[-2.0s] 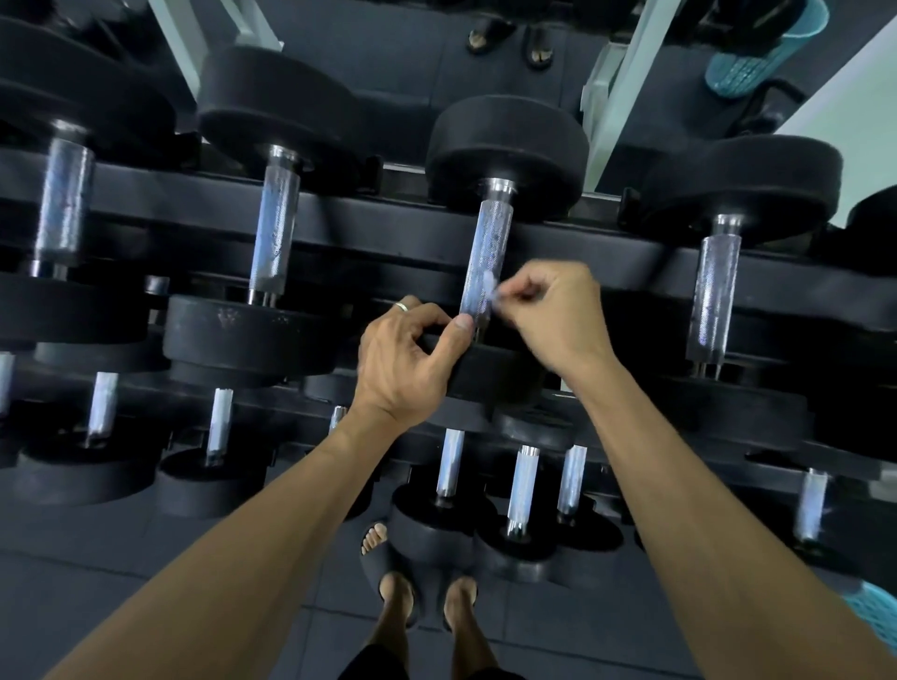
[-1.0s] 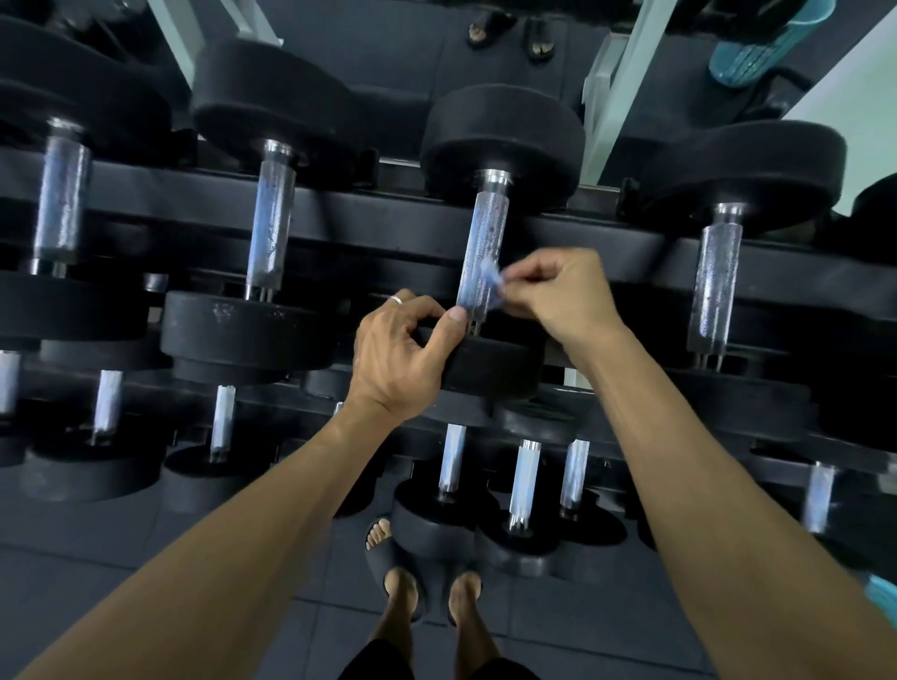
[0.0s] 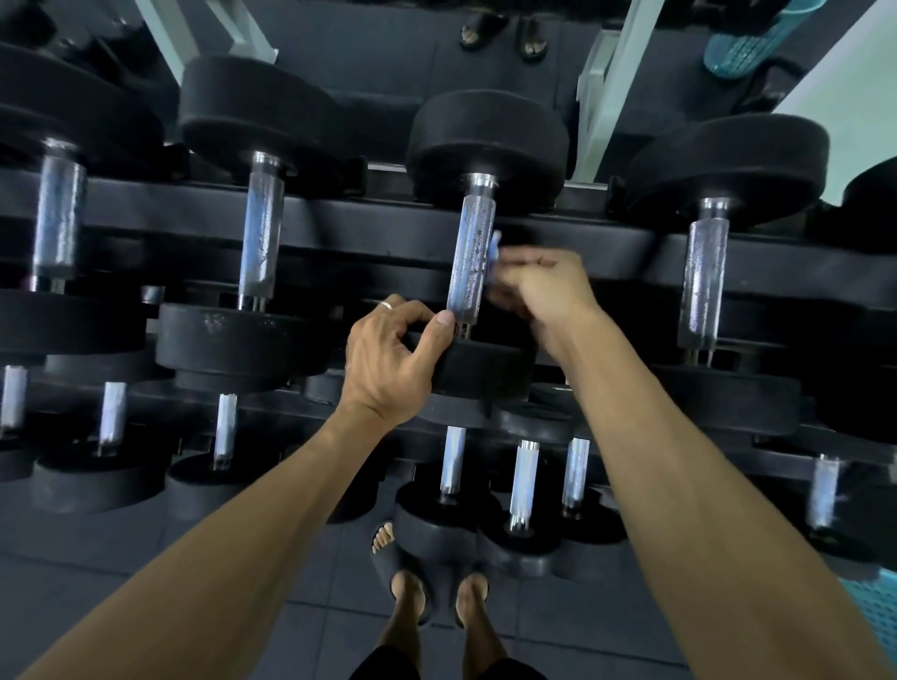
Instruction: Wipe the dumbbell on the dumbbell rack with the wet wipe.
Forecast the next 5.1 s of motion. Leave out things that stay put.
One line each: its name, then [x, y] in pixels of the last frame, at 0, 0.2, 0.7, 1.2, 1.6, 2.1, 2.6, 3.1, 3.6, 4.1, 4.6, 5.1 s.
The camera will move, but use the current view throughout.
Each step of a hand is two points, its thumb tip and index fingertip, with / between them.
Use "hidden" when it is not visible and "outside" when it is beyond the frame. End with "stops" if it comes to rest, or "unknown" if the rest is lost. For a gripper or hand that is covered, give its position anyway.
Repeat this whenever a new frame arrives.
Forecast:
small light blue wet wipe: [495, 248] [494, 259] [506, 225] [498, 242] [499, 243] [495, 237] [496, 233] [448, 257] [449, 282] [450, 269] [450, 255] [447, 268]
right hand: [490, 278]/[483, 262] [506, 241]/[487, 238] [495, 240]/[491, 219] [510, 224]/[476, 212] [490, 247]/[499, 236] [570, 193]/[476, 234] [590, 183]/[472, 228] [558, 184]/[448, 250] [546, 202]/[453, 299] [541, 224]/[464, 330] [559, 191]/[452, 257] [560, 208]/[452, 255]

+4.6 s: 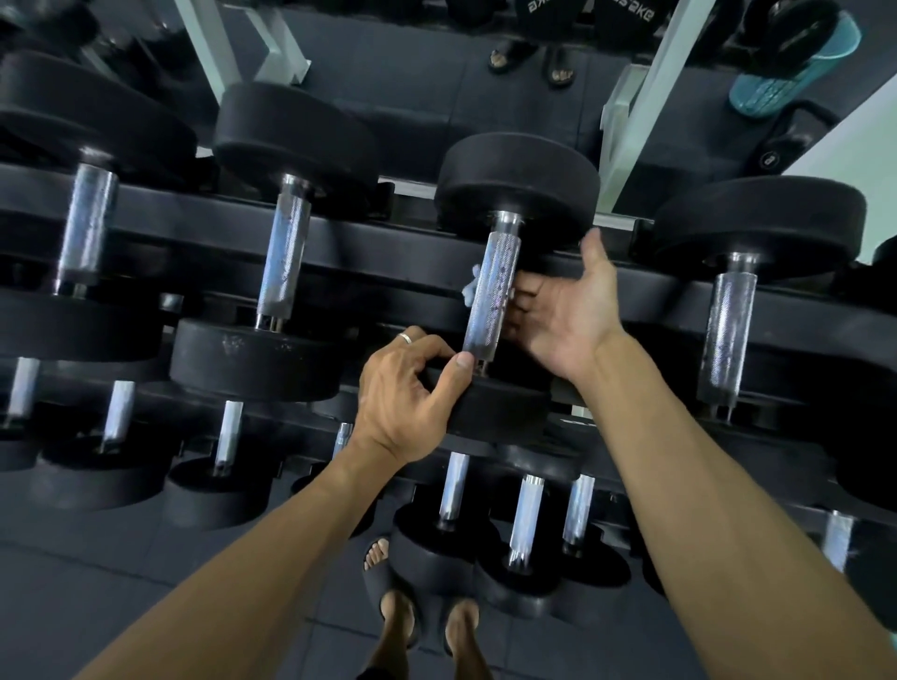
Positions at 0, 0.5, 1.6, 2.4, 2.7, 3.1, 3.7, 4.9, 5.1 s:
small light blue wet wipe: [471, 287] [467, 300] [514, 331] [477, 257] [486, 241] [486, 259] [489, 254] [476, 315] [470, 344]
left hand: [460, 347]/[457, 372] [462, 348]/[457, 373] [482, 355]/[476, 352] [476, 265]/[488, 257] [487, 259]/[486, 244] [486, 278]/[481, 266] [486, 274]/[486, 258] [474, 324]/[474, 309] [462, 356]/[464, 344]
right hand: [585, 234]/[472, 290] [585, 249]/[472, 287] [527, 333]/[519, 319] [527, 378]/[520, 364] [522, 379]/[513, 356] [528, 383]/[512, 359] [534, 384]/[516, 364] [542, 385]/[522, 366] [542, 385]/[520, 368]

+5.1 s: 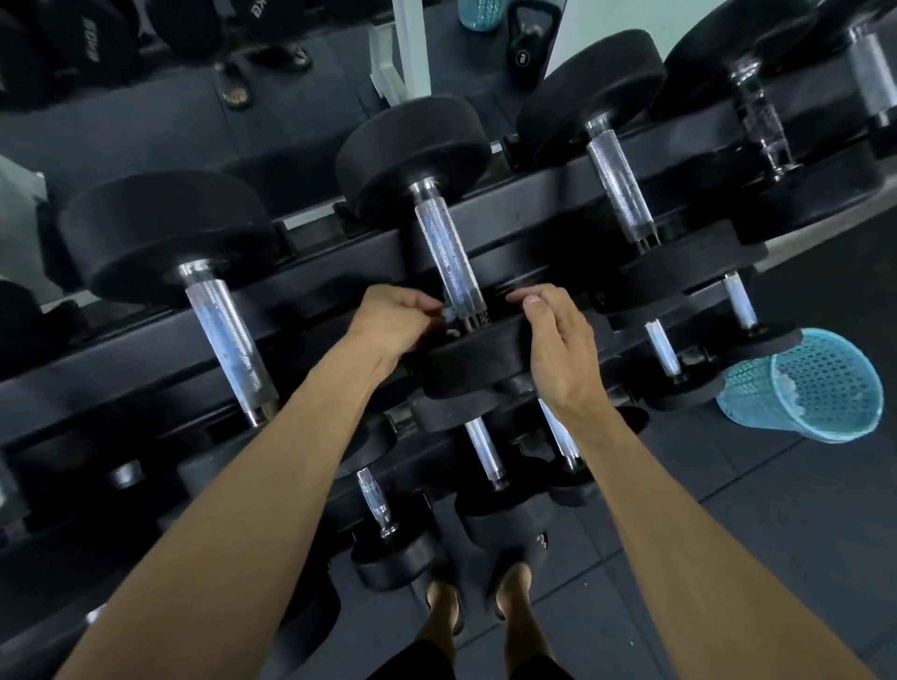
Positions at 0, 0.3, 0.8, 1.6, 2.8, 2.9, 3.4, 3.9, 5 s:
small light blue wet wipe: [447, 313] [439, 290] [462, 303] [444, 281] [437, 253] [423, 205] [432, 216] [471, 303] [453, 208]
left hand: [446, 328]/[445, 315] [435, 310]/[439, 294] [457, 310]/[452, 302] [448, 279]/[440, 269] [436, 251]/[438, 234] [413, 215]/[417, 196] [417, 225]/[428, 201] [462, 306]/[473, 294] [438, 209]/[446, 206]

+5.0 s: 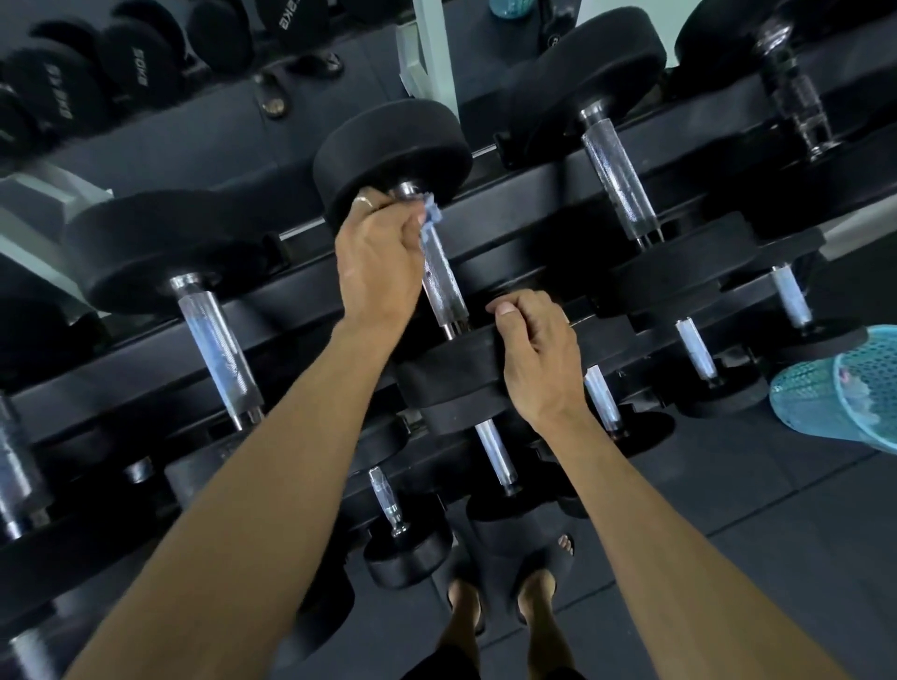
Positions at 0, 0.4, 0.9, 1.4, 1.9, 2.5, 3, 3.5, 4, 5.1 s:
small light blue wet wipe: [430, 213] [421, 207] [435, 239] [449, 270] [463, 301] [285, 328] [260, 322] [228, 328] [227, 331] [241, 392]
left hand: [414, 215]/[424, 211] [418, 220]/[430, 238] [459, 308]/[464, 317] [457, 298]/[462, 307] [442, 314]/[454, 304] [262, 340]/[270, 324] [229, 412]/[232, 420] [214, 422]/[210, 437] [216, 420]/[213, 435] [222, 421]/[215, 434]
right hand: [508, 308]/[486, 319] [509, 306]/[486, 318] [506, 307]/[486, 319] [504, 307]/[484, 320] [497, 305]/[483, 304] [283, 340]/[271, 308] [262, 320]/[257, 300] [231, 333]/[220, 322] [236, 338]/[220, 329] [254, 399]/[236, 392]

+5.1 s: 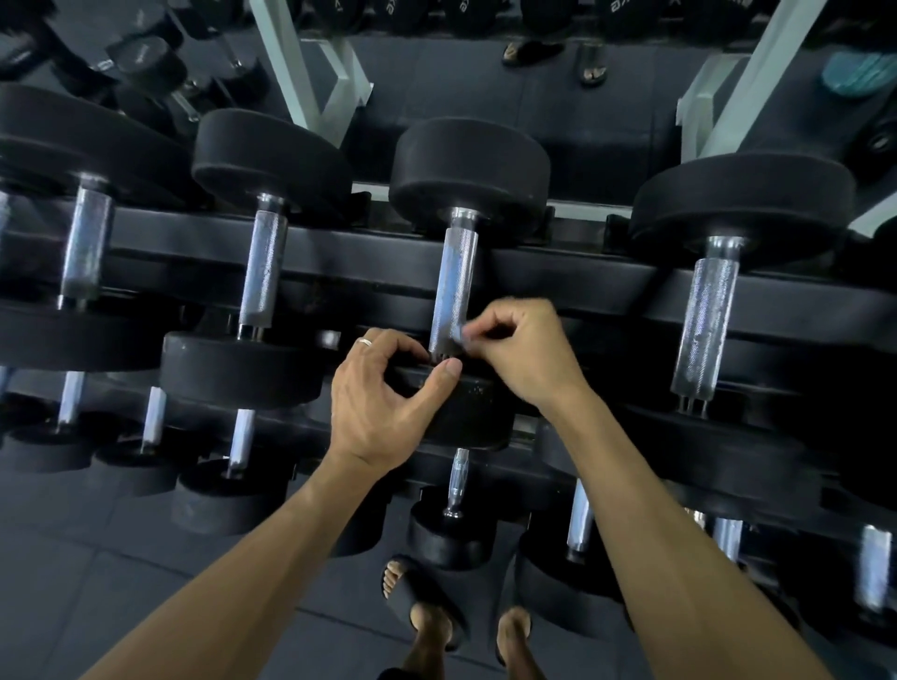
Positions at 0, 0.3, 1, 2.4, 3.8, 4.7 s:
small light blue wet wipe: [458, 335] [468, 309] [477, 252] hidden [439, 286] [484, 319]
right hand: [459, 345]/[461, 335] [464, 322]/[471, 311] [476, 263]/[471, 243] [522, 244]/[445, 324] [534, 236]/[443, 278] [502, 274]/[477, 314]

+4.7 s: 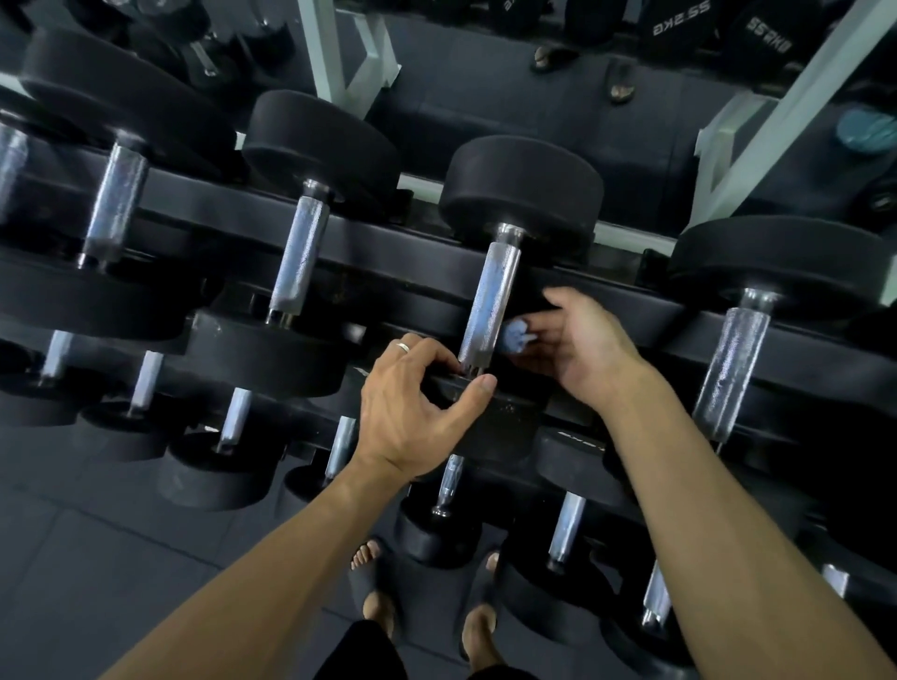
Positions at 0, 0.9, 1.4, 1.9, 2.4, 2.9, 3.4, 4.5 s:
small light blue wet wipe: [516, 335] [437, 290] [490, 272] [489, 297] [492, 269] [487, 296] [468, 356] [468, 358]
left hand: [488, 373]/[458, 375] [430, 288]/[431, 283] [487, 282]/[487, 272] [486, 311]/[490, 300] [489, 287]/[487, 270] [490, 309]/[493, 288] [465, 365]/[473, 348] [469, 362]/[470, 346]
right hand: [540, 294]/[510, 330] [561, 332]/[521, 337] [507, 376]/[492, 370] [500, 377]/[493, 376] [499, 376]/[492, 379] [499, 376]/[492, 382] stops

